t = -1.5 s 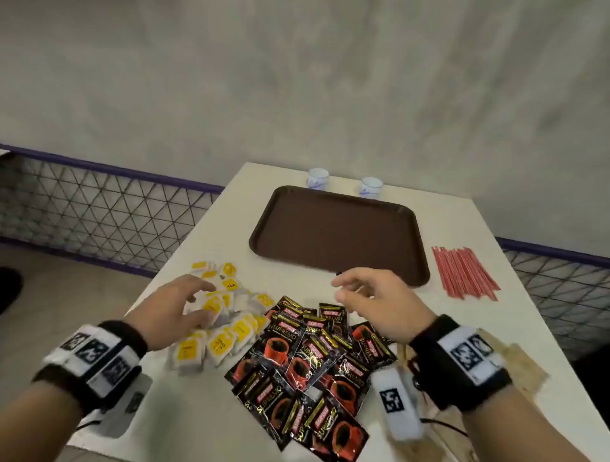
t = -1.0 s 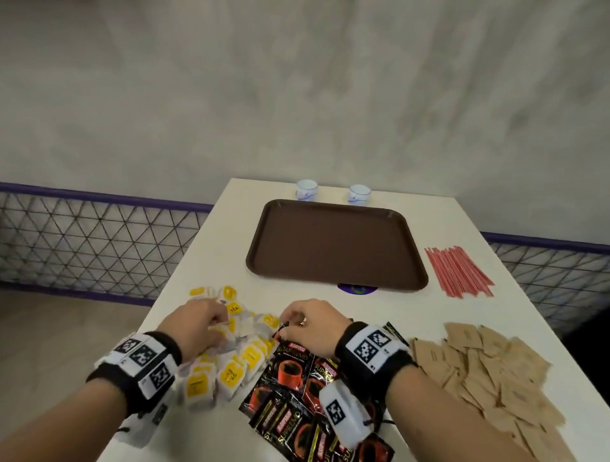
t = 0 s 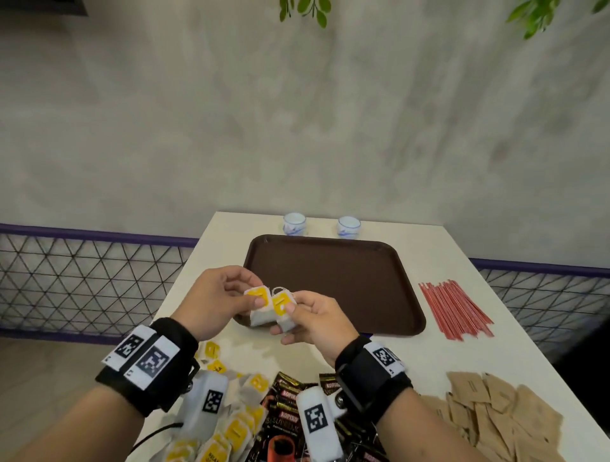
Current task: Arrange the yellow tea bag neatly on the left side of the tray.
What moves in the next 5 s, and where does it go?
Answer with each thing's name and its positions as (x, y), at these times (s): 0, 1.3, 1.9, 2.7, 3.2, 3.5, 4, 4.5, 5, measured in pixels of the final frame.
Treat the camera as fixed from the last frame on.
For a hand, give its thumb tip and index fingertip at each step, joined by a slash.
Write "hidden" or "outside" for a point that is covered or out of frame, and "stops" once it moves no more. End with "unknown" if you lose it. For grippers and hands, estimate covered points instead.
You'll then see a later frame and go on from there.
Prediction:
yellow-tagged tea bag: (259, 305) (269, 257) (265, 243) stops
yellow-tagged tea bag: (284, 310) (273, 247) (267, 235) hidden hidden hidden (269, 237) stops
left hand: (264, 302)/(262, 288) (270, 258)/(266, 249) (263, 246)/(257, 236) (266, 238)/(267, 230) (264, 254)/(272, 237) (261, 254)/(271, 244) (260, 246)/(259, 227) (204, 349)/(213, 338) (221, 402)/(225, 375)
right hand: (286, 302)/(275, 302) (306, 279)/(308, 265) (296, 272)/(294, 259) (297, 274)/(295, 268) (301, 272)/(298, 266) (298, 273)/(294, 268) (301, 274)/(297, 269) (301, 294)/(297, 289) (278, 362)/(276, 356)

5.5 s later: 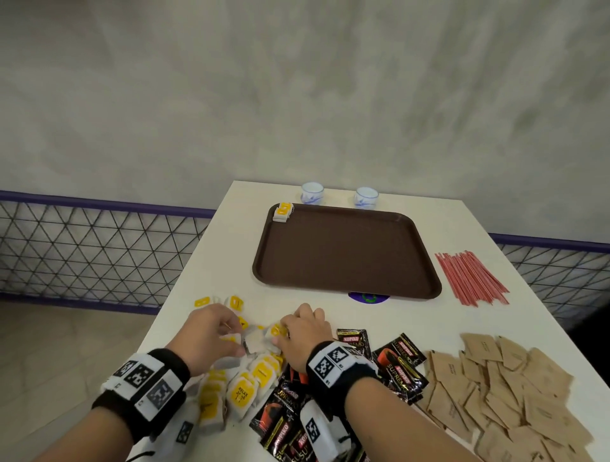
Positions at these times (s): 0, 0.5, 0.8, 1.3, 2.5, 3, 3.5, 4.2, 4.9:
yellow-tagged tea bag: hidden hidden hidden hidden (257, 320) (281, 313) (286, 319) (292, 294) (278, 225)
yellow-tagged tea bag: (276, 333) (290, 313) (300, 307) (300, 315) (316, 317) (304, 318) (301, 312) (314, 295) hidden
left hand: (243, 356)/(240, 337) (251, 330)/(242, 326) (276, 323)/(278, 315) (303, 313)/(306, 288) (244, 316)/(266, 322) (268, 302)/(292, 312) (288, 307)/(302, 309) (289, 285)/(295, 281) (278, 226)/(282, 222)
right hand: (275, 334)/(284, 326) (286, 314)/(287, 310) (292, 304)/(293, 305) (306, 301)/(284, 299) (311, 305)/(300, 301) (301, 298)/(288, 300) (284, 315)/(276, 297) (292, 302)/(290, 277) (330, 274)/(332, 258)

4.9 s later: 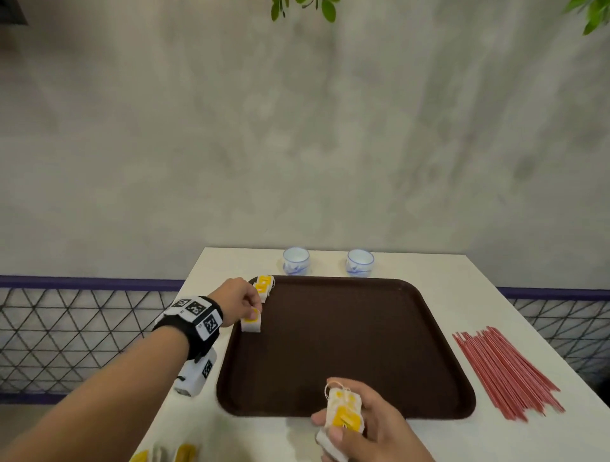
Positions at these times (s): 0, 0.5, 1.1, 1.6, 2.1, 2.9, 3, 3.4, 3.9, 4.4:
yellow-tagged tea bag: (252, 320) (258, 300) (259, 297) stops
yellow-tagged tea bag: (343, 425) (359, 418) (339, 410) (329, 385) (326, 395) (293, 353) (271, 325) (257, 312) (255, 305) (253, 306)
yellow-tagged tea bag: hidden hidden hidden hidden hidden (347, 379) (349, 365) (359, 333) (367, 344) (365, 348)
left hand: (253, 316)/(258, 313) (257, 298)/(261, 295) (282, 309)/(282, 302) (331, 409)/(333, 367) (322, 407)/(329, 377) (295, 343)/(287, 338) (273, 319)/(265, 315) (253, 308)/(254, 301) (249, 306)/(250, 293) (249, 317)/(249, 295)
right hand: (325, 419)/(325, 384) (337, 411)/(333, 390) (322, 412)/(324, 375) (312, 397)/(321, 351) (325, 411)/(321, 364) (343, 378)/(335, 357) (343, 364)/(337, 345) (353, 330)/(349, 314) (360, 341)/(355, 325) (358, 346)/(352, 327)

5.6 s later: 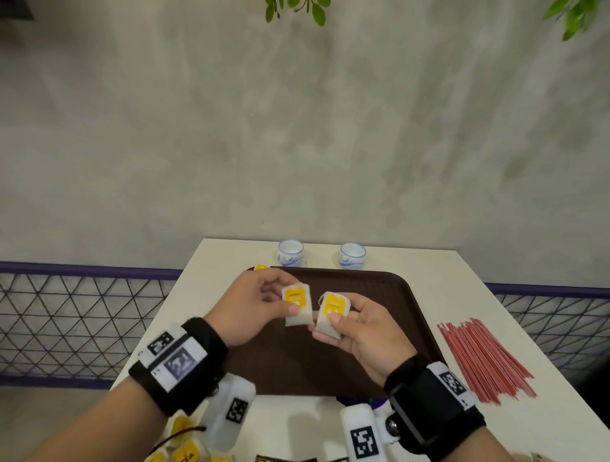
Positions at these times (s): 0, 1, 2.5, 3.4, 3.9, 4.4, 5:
yellow-tagged tea bag: (297, 304) (247, 299) stops
yellow-tagged tea bag: (332, 314) (349, 327) (245, 310) (246, 302) stops
left hand: (296, 312)/(301, 291) (243, 298)/(247, 282) (246, 306)/(245, 297) outside/(164, 443) outside outside outside/(252, 460)
right hand: (330, 315)/(322, 299) (347, 327)/(337, 310) (347, 343)/(350, 303) (280, 388)/(280, 347) outside/(271, 428) outside/(271, 440) (261, 446)/(229, 412)

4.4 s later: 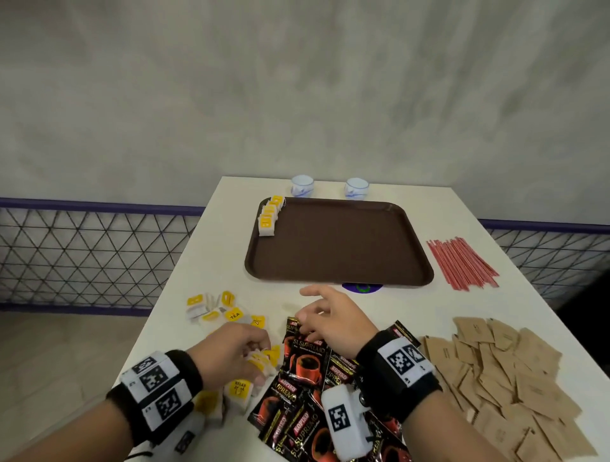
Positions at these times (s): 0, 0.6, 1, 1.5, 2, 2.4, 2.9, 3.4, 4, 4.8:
yellow-tagged tea bag: hidden (274, 321) (305, 282) (320, 249) (270, 229) (264, 231) (268, 224) (273, 215) stops
yellow-tagged tea bag: hidden hidden hidden (338, 241) (356, 245) (366, 246) (352, 242) (329, 243) (265, 232) (270, 225)
yellow-tagged tea bag: hidden hidden hidden hidden hidden hidden hidden (348, 240) (355, 250) (355, 248)
left hand: (267, 383)/(266, 359) (298, 303)/(290, 286) (326, 258)/(312, 250) (322, 252)/(313, 245) (269, 231)/(264, 225) (266, 233)/(261, 223) (323, 225)/(315, 215) (338, 247)/(337, 235) (270, 231)/(268, 226) (306, 226)/(302, 220)
right hand: (300, 313)/(298, 292) (298, 266)/(273, 257) (302, 281)/(298, 246) (331, 236)/(319, 231) (353, 239)/(343, 235) (360, 242)/(353, 238) (348, 233)/(337, 234) (348, 232)/(327, 233) (356, 245)/(340, 246) (357, 243)/(342, 242)

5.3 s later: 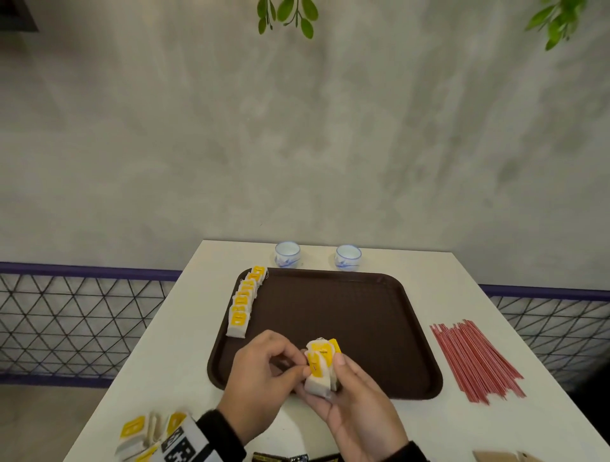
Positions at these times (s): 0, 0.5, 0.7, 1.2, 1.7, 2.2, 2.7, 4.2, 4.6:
yellow-tagged tea bag: (318, 371) (332, 382) (322, 388) (238, 326) (234, 333) stops
yellow-tagged tea bag: (325, 350) (323, 357) (320, 356) (335, 365) (346, 371) (327, 369) (277, 347) (225, 352) (225, 352)
yellow-tagged tea bag: hidden hidden hidden hidden hidden (334, 350) (342, 371) (313, 384) (300, 403)
left hand: (308, 374)/(306, 368) (335, 397)/(334, 340) (333, 395)/(333, 391) (235, 326)/(234, 320) (231, 335)/(233, 322) (337, 396)/(331, 357) (280, 348)/(261, 338) (314, 393)/(307, 369) (295, 380)/(304, 372)
right hand: (329, 355)/(305, 350) (328, 356)/(311, 350) (323, 358)/(303, 354) (343, 354)/(325, 353) (352, 360)/(336, 357) (338, 353)/(312, 352) (341, 364)/(323, 358) (319, 378)/(308, 373) (303, 406)/(290, 397)

